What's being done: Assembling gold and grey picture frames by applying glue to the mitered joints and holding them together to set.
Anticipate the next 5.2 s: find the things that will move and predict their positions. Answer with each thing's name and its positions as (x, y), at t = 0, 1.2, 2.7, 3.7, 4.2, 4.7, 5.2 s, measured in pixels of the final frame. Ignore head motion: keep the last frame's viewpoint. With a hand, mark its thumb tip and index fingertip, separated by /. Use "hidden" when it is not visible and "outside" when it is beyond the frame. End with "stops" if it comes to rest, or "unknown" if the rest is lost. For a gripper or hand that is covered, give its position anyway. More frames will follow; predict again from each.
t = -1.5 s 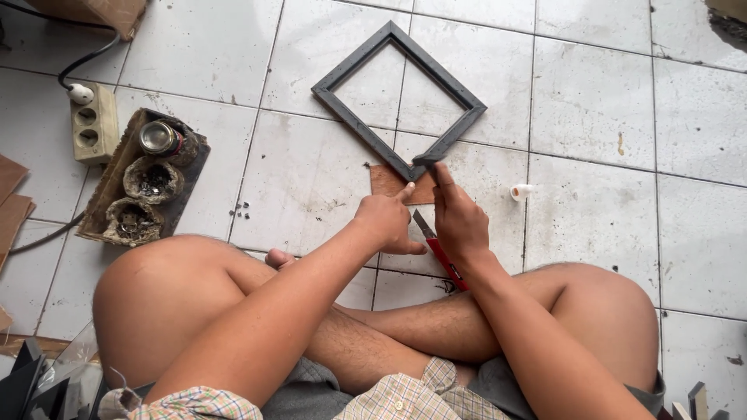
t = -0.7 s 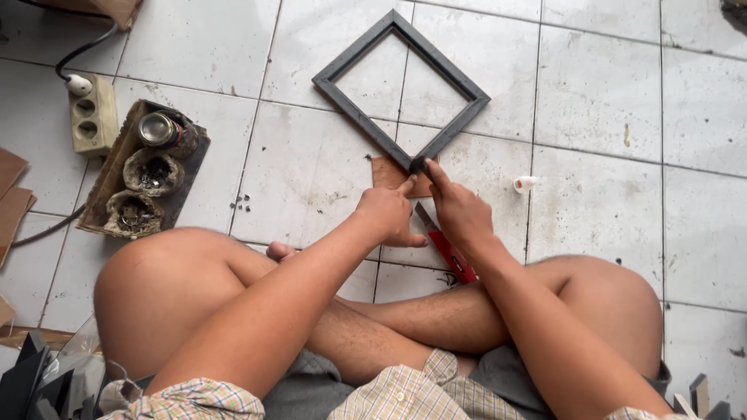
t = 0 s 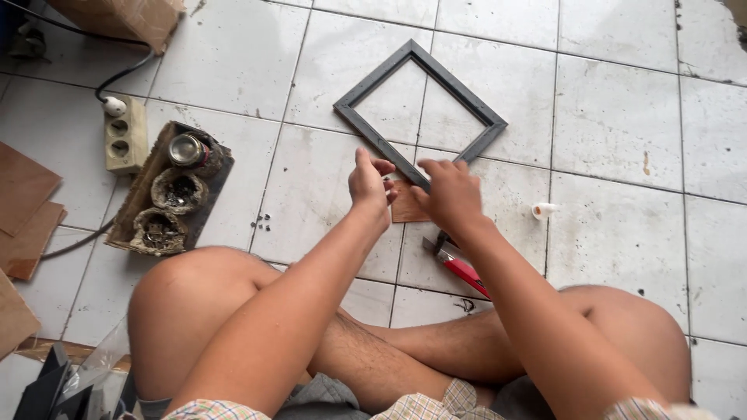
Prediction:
grey picture frame: (420, 115) (453, 110) (442, 115) stops
left hand: (358, 151)/(385, 165) (410, 148)/(403, 146) (186, 127)/(221, 138) (320, 101)/(321, 116) (421, 222)/(422, 202) (423, 227)/(424, 202) (419, 234)/(421, 212)
right hand: (418, 191)/(421, 164) (522, 150)/(507, 126) (364, 195)/(370, 210) (324, 199)/(331, 197) (465, 183)/(465, 173) (474, 202)/(468, 194) (477, 203)/(472, 194)

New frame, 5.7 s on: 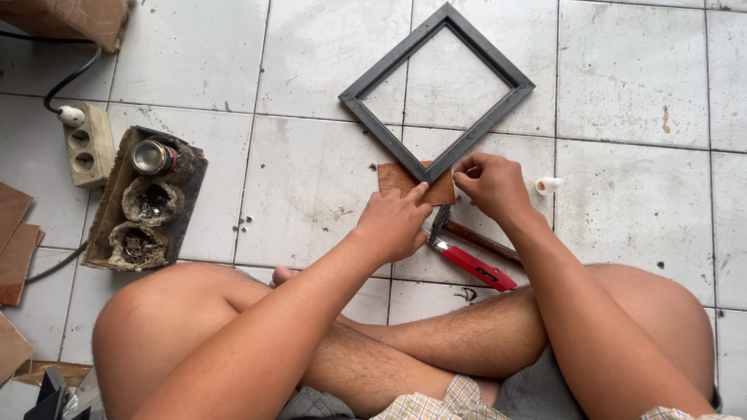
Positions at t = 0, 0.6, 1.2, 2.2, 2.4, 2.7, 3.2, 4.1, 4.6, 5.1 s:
small hammer with wooden handle: (479, 239) (479, 239) (479, 239) (462, 205) (464, 197) (465, 189) (460, 204) (462, 211) (479, 216) (439, 237)
left hand: (422, 234)/(423, 210) (421, 237)/(420, 213) (421, 238)/(420, 214) (428, 241)/(413, 227) (431, 243)/(414, 227) (437, 246)/(415, 228) (441, 244)/(416, 226) (443, 243)/(415, 227) (415, 221)/(402, 225) (383, 221)/(364, 236)
right hand: (462, 178)/(460, 175) (430, 178)/(429, 170) (430, 176)/(431, 163) (458, 197)/(448, 160) (459, 190)/(449, 155) (461, 190)/(458, 154) (452, 195)/(438, 166) (453, 201)/(442, 169) (464, 216)/(461, 195) (450, 275)/(452, 256)

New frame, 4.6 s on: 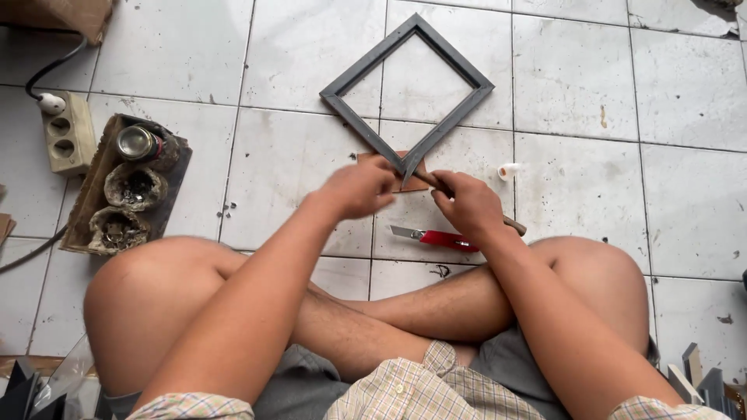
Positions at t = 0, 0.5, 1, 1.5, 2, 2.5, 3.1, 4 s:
small hammer with wooden handle: (451, 192) (415, 211) stops
red utility knife: (442, 239) (435, 239) (447, 224) (418, 244) (411, 244) stops
left hand: (392, 199)/(380, 203) (364, 193)/(346, 207) (356, 206)/(345, 222) (361, 211)/(353, 220) (373, 205)/(365, 209) (393, 219)/(390, 204) (395, 226)/(390, 208) (395, 231)/(388, 213)
right hand: (437, 194)/(434, 176) (425, 249)/(427, 232) (433, 233)/(429, 197) (429, 264)/(401, 213) (424, 202)/(418, 191) (424, 171)/(426, 169) (405, 162)/(391, 154) (400, 165)/(396, 159)

